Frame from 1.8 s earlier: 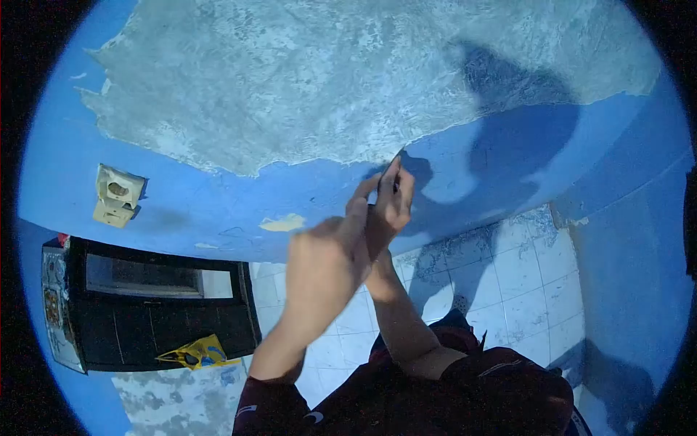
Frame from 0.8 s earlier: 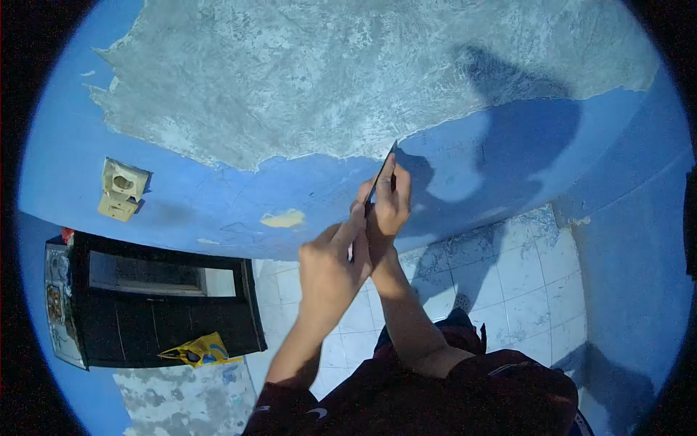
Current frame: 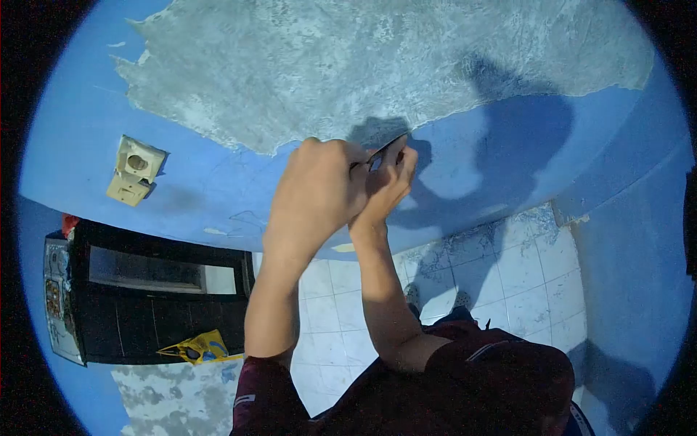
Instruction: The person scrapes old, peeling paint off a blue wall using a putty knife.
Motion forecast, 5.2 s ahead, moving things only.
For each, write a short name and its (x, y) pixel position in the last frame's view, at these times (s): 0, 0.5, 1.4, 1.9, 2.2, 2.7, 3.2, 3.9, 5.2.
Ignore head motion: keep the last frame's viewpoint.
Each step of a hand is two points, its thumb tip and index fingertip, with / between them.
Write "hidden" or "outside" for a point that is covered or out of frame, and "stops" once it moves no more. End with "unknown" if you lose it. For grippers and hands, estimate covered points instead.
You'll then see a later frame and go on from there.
metal putty knife with black handle: (370, 159) (369, 159) (358, 151) (367, 149) (373, 144) (382, 155) (377, 194) (370, 185) (382, 183)
left hand: (356, 170)/(360, 159) (358, 169)/(362, 154) (340, 156)/(347, 143) (359, 151)/(362, 135) (368, 149)/(369, 136) (372, 158)/(374, 147) (371, 215)/(368, 197) (358, 209)/(358, 194) (374, 207)/(378, 181)
right hand: (366, 153)/(402, 132) (374, 149)/(397, 133) (386, 226)/(386, 212) (371, 254)/(369, 248) (387, 253)/(389, 251) (395, 250)/(394, 247) (379, 184)/(397, 153) (383, 169)/(396, 146) (389, 170)/(398, 147)

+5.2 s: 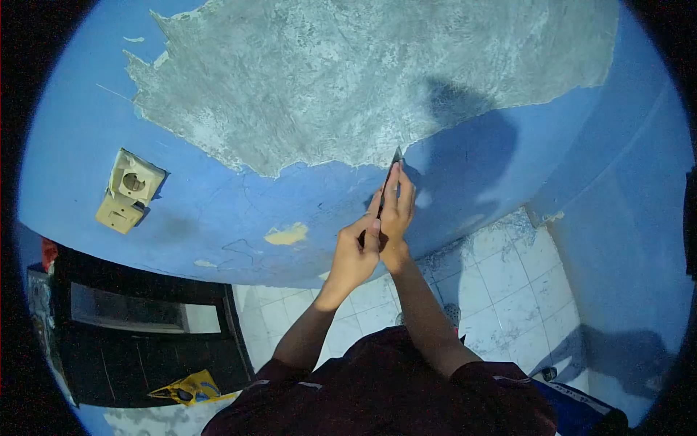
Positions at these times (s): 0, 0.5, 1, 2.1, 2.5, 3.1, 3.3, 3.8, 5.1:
metal putty knife with black handle: (382, 199) (382, 195) (377, 195) (477, 250) (462, 239) (381, 184) (380, 185) (369, 188) (374, 180)
left hand: (378, 222)/(378, 198) (378, 217)/(378, 192) (367, 207)/(370, 204) (476, 251)/(482, 265) (459, 243)/(473, 248) (369, 175)/(386, 178) (364, 177)/(384, 184) (354, 178)/(376, 194) (353, 175)/(378, 175)
right hand: (385, 187)/(394, 165) (388, 182)/(394, 164) (378, 184)/(404, 160) (478, 203)/(474, 214) (451, 191)/(457, 204) (322, 161)/(337, 156) (319, 160)/(337, 158) (310, 164)/(321, 157) (310, 164)/(315, 156)

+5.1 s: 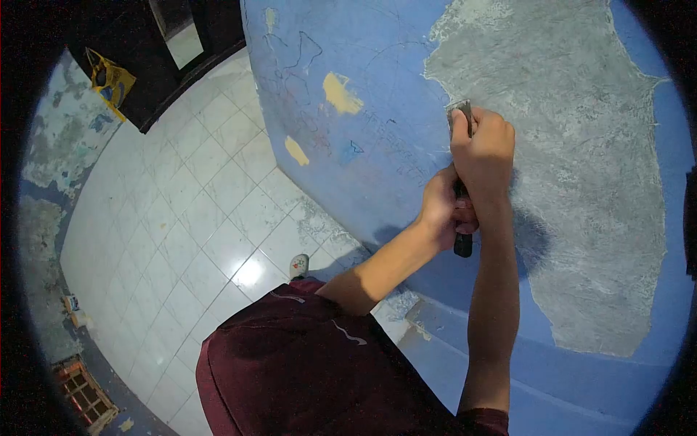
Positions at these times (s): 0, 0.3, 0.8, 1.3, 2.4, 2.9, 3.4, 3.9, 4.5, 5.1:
metal putty knife with black handle: (462, 183) (459, 179) (462, 181) (459, 176) (468, 178) (462, 178) (452, 177) (471, 185) (482, 180) (477, 172)
left hand: (458, 160)/(470, 187) (458, 162)/(462, 188) (460, 161)/(466, 188) (456, 153)/(469, 177) (466, 153)/(467, 182) (460, 155)/(465, 176) (465, 162)/(463, 172) (480, 172)/(479, 185) (475, 145)/(484, 164) (464, 123)/(476, 149)
right hand: (459, 115)/(467, 119) (456, 112)/(463, 121) (458, 113)/(468, 122) (454, 107)/(461, 112) (461, 105)/(470, 118) (461, 109)/(464, 117) (463, 123)/(462, 119) (471, 130)/(470, 123) (486, 225)/(493, 231) (477, 211)/(482, 214)

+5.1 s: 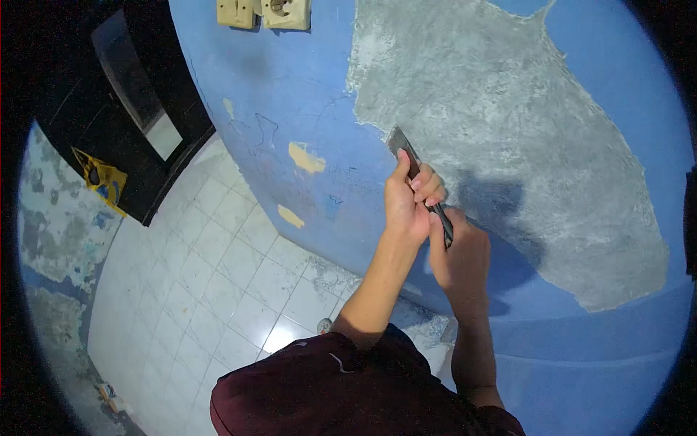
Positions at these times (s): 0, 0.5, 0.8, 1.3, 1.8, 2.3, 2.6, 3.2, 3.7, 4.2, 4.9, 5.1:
metal putty knife with black handle: (423, 187) (420, 176) (413, 177) (420, 180) (415, 175) (417, 176) (417, 175) (415, 170) (411, 163) (407, 163) (414, 181) (416, 183)
left hand: (398, 151)/(414, 169) (396, 144)/(412, 156) (391, 143)/(403, 161) (398, 146)/(410, 162) (392, 144)/(407, 164) (391, 144)/(406, 166) (394, 141)/(409, 172) (394, 137)/(405, 155) (385, 134)/(402, 157) (384, 135)/(399, 155) (384, 139)/(399, 175) (389, 146)/(404, 173)
right hand: (434, 221)/(442, 222) (433, 209)/(439, 212) (424, 214)/(431, 214) (430, 215)/(434, 219) (424, 212)/(435, 206) (426, 213)/(434, 212) (428, 210)/(440, 202) (426, 202)/(431, 201) (429, 193)/(435, 196) (427, 198)/(431, 196) (422, 206)/(433, 204) (423, 208)/(429, 207)

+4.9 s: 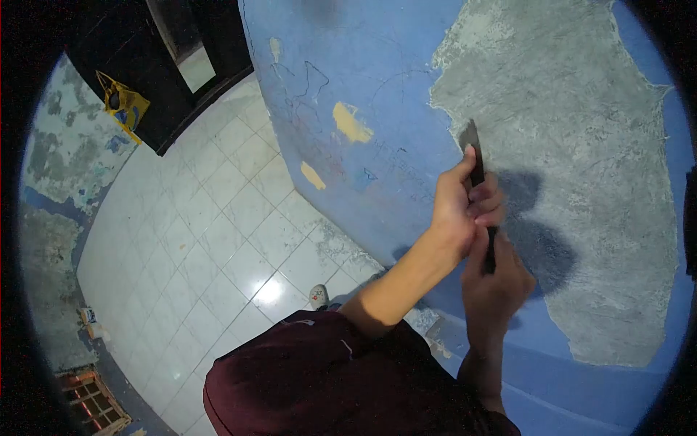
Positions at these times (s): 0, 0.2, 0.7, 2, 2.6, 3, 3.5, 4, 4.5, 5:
metal putty knife with black handle: (481, 194) (481, 197) (483, 196) (482, 184) (487, 185) (483, 183) (480, 184) (481, 182) (493, 176) (478, 166)
left hand: (459, 134)/(466, 181) (462, 144)/(472, 181) (468, 150)/(478, 179) (470, 136)/(483, 166) (467, 137)/(479, 169) (461, 133)/(475, 170) (466, 138)/(476, 165) (464, 132)/(474, 160) (465, 123)/(477, 169) (449, 115)/(464, 161)
right hand: (483, 227)/(494, 227) (483, 228)/(487, 227) (487, 231)/(490, 242) (494, 227)/(499, 222) (493, 225)/(500, 224) (494, 222)/(501, 217) (487, 223)/(497, 217) (488, 223)/(494, 226) (500, 212)/(505, 228) (492, 202)/(501, 212)

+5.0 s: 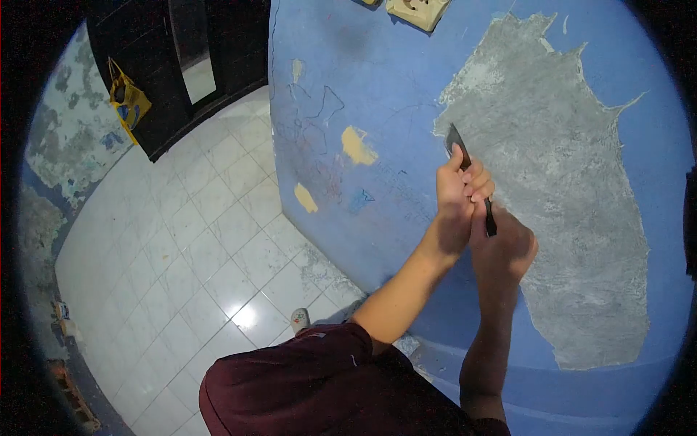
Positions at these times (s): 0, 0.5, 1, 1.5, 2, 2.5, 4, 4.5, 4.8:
metal putty knife with black handle: (473, 179) (478, 181) (490, 203) (490, 202) (483, 190) (480, 186) (482, 183) (486, 186) (479, 170)
left hand: (450, 141)/(462, 175) (455, 144)/(470, 179) (469, 184)/(461, 196) (509, 203)/(488, 199) (498, 187)/(481, 184) (491, 185)/(474, 181) (490, 188)/(471, 182) (489, 175)/(469, 169) (488, 176)/(468, 172)
right hand: (484, 204)/(491, 212) (489, 204)/(496, 214) (499, 226)/(507, 235) (497, 229)/(504, 230) (493, 220)/(499, 209) (491, 215)/(496, 202) (488, 208)/(497, 215) (491, 205)/(503, 207) (492, 200)/(504, 205)

